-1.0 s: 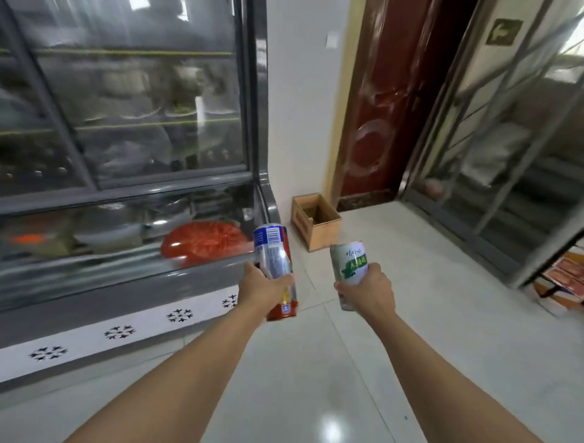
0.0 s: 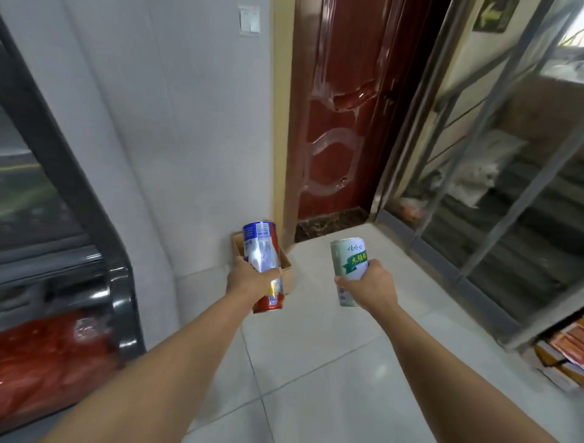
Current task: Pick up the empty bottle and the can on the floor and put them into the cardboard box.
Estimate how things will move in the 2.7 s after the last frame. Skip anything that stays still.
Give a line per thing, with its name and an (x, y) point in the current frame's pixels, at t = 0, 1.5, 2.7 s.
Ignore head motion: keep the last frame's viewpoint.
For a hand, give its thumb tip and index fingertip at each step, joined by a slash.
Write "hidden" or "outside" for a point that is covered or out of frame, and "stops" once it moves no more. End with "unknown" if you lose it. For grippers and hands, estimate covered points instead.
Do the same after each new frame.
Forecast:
blue, silver and red can: (264, 265) (252, 223) (261, 272)
green and white can: (350, 270) (273, 220) (270, 267)
left hand: (279, 269)/(252, 261) (258, 219)/(247, 225) (261, 271)/(252, 274)
right hand: (336, 277)/(360, 268) (268, 222)/(275, 220) (266, 270)/(274, 266)

